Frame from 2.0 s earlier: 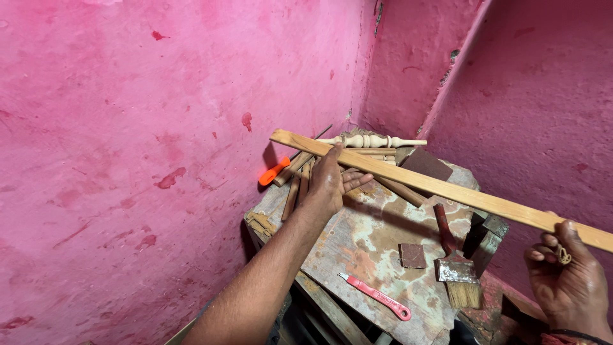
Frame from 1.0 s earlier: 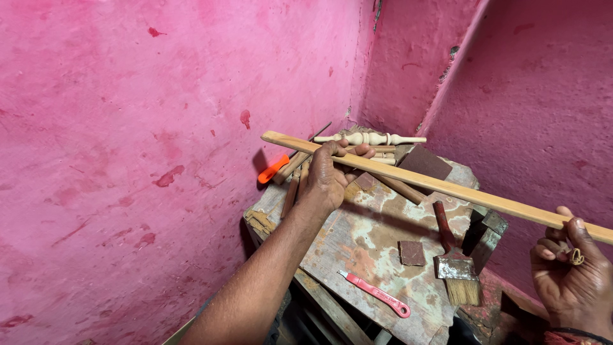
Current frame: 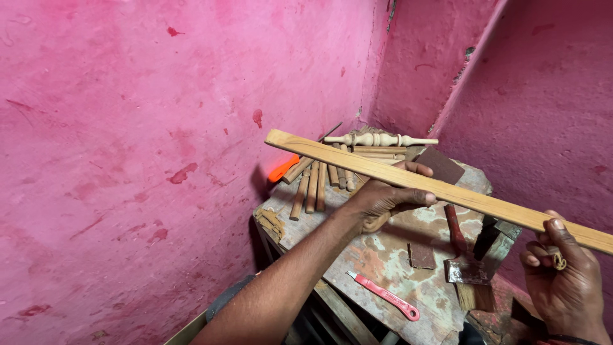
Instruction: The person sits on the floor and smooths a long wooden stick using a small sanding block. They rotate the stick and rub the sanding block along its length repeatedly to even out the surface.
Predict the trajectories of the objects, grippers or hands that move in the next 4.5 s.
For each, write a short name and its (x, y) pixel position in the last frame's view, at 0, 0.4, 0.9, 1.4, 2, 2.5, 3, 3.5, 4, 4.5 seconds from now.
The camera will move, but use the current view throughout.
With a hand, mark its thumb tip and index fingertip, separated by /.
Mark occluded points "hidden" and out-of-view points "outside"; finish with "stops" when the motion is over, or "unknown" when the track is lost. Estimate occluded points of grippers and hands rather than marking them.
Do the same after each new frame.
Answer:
long wooden stick: (458, 196) (460, 193) (457, 199) (447, 210) (425, 207) (413, 217) (411, 218) (433, 212) (443, 188) (439, 200)
small folded sanding pad: (558, 261) (570, 263) (542, 260) (495, 259) (482, 256) (454, 262) (449, 262) (485, 254) (499, 250) (512, 247)
left hand: (428, 196)/(427, 174) (419, 179)/(419, 177) (423, 188)/(421, 181) (442, 215)/(436, 199) (429, 212)/(423, 201) (438, 227)/(438, 223) (436, 226)/(435, 224) (421, 204)/(416, 203) (329, 138)/(337, 143) (405, 181)/(409, 184)
right hand: (558, 222)/(546, 217) (574, 220)/(541, 218) (543, 221)/(520, 217) (489, 221)/(475, 215) (482, 220)/(468, 225) (453, 224)/(444, 233) (451, 223)/(442, 236) (497, 220)/(479, 230) (534, 233)/(533, 232) (505, 214)/(499, 218)

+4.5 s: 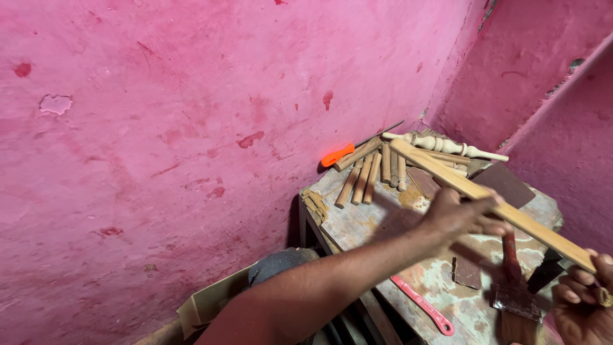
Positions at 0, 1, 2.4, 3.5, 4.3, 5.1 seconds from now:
long wooden stick: (525, 223) (510, 222) (415, 229) (420, 229) (423, 230) (424, 235)
small folded sanding pad: (603, 297) (574, 299) (406, 269) (396, 218) (396, 230) (389, 239)
left hand: (494, 194)/(494, 198) (512, 195)/(488, 221) (442, 139)/(443, 156) (462, 149)/(493, 163) (471, 161)/(478, 178) (478, 169)/(480, 186)
right hand: (603, 258)/(594, 261) (602, 262)/(568, 274) (416, 244)/(389, 253) (410, 223)/(410, 210) (421, 212)/(424, 214) (411, 231)/(414, 228)

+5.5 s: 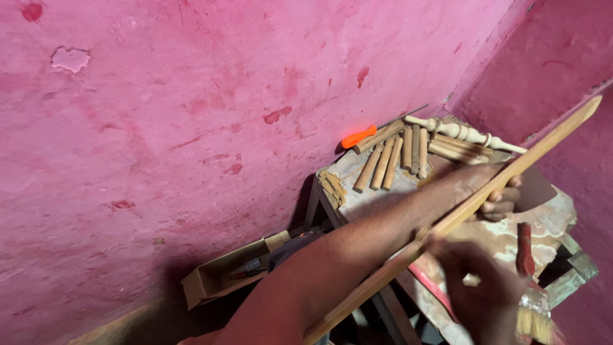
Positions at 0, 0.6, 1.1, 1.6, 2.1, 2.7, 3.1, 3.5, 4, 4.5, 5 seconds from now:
long wooden stick: (441, 230) (439, 231) (442, 231) (443, 229) (440, 232) (432, 233) (432, 221) (432, 220) (432, 218) (431, 227) (427, 229)
small folded sanding pad: (423, 237) (455, 217) (419, 247) (436, 246) (455, 221) (408, 257) (396, 255) (395, 258) (382, 271) (413, 260) (438, 240)
left hand: (515, 164)/(514, 184) (518, 160)/(515, 184) (514, 161)/(513, 188) (507, 156)/(507, 185) (505, 158)/(505, 189) (503, 158)/(502, 185) (489, 155)/(494, 170) (489, 157)/(490, 175) (495, 148)/(495, 174) (498, 158)/(497, 186) (496, 158)/(498, 185)
right hand: (447, 236)/(449, 233) (456, 234)/(461, 227) (443, 257)/(443, 246) (444, 257)/(447, 247) (445, 253)/(448, 246) (426, 269)/(427, 265) (410, 266)/(412, 259) (406, 273)/(407, 263) (403, 284)/(405, 272) (416, 274)/(421, 266) (439, 257)/(442, 253)

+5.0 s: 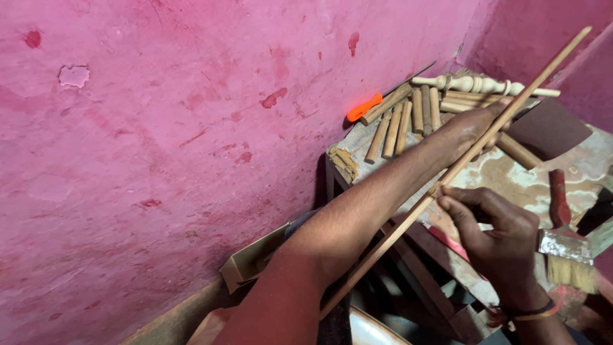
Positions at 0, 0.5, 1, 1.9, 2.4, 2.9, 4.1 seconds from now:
long wooden stick: (439, 186) (440, 192) (448, 196) (467, 190) (473, 198) (481, 208) (450, 206)
small folded sanding pad: (436, 191) (450, 180) (459, 186) (467, 193) (482, 190) (544, 164) (445, 201)
left hand: (503, 99)/(508, 128) (511, 104)/(510, 134) (524, 115)/(525, 143) (540, 116)/(534, 153) (544, 129)/(543, 161) (551, 159)/(552, 178) (540, 119)/(533, 149)
right hand: (438, 207)/(441, 203) (452, 200)/(456, 194) (468, 197)/(471, 190) (492, 194)/(495, 191) (506, 196)/(507, 192) (553, 182)/(556, 173) (467, 213)/(470, 207)

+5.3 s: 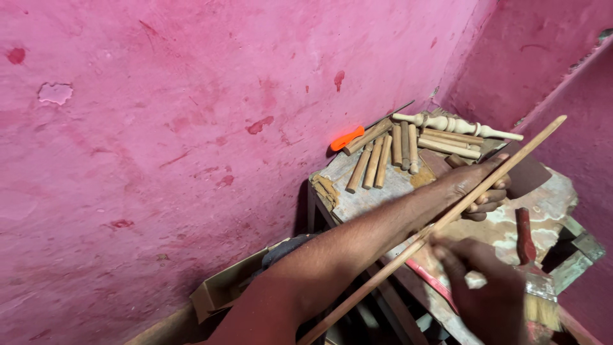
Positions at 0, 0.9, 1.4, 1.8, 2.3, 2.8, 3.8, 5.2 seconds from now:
long wooden stick: (426, 236) (430, 236) (431, 237) (431, 238) (437, 241) (445, 242) (458, 245) (460, 249)
small folded sanding pad: (427, 235) (413, 248) (416, 248) (427, 243) (458, 222) (507, 200) (535, 203) (526, 216)
left hand: (502, 153)/(495, 186) (506, 147)/(501, 179) (508, 150)/(502, 181) (508, 157)/(505, 183) (513, 162)/(512, 185) (517, 169)/(513, 200) (534, 182)/(526, 217) (538, 190)/(531, 214)
right hand: (445, 249)/(446, 238) (435, 256)/(432, 243) (441, 255)/(440, 243) (467, 235)/(467, 229) (479, 231)/(478, 225) (519, 215)/(518, 211) (549, 220)/(549, 214) (554, 231)/(552, 225)

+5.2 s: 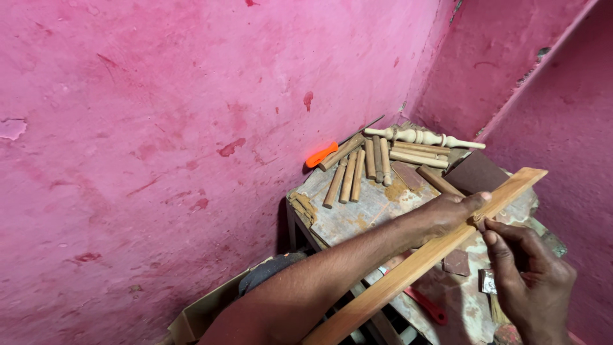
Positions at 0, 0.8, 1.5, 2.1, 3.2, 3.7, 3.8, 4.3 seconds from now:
long wooden stick: (425, 257) (423, 254) (417, 255) (410, 250) (399, 252) (396, 253) stops
small folded sanding pad: (477, 221) (453, 234) (472, 210) (423, 238) (418, 224) (410, 224) (380, 253) (359, 272)
left hand: (487, 197)/(485, 219) (480, 188)/(480, 213) (476, 187)/(477, 214) (470, 182)/(467, 213) (466, 166)/(462, 203) (460, 164)/(459, 199) (461, 162)/(454, 199) (453, 158)/(443, 196)
right hand: (501, 234)/(500, 229) (475, 245)/(473, 242) (479, 228)/(478, 222) (436, 243)/(437, 236) (422, 241)/(421, 231) (414, 242)/(414, 230) (395, 265)/(391, 251) (376, 280)/(376, 267)

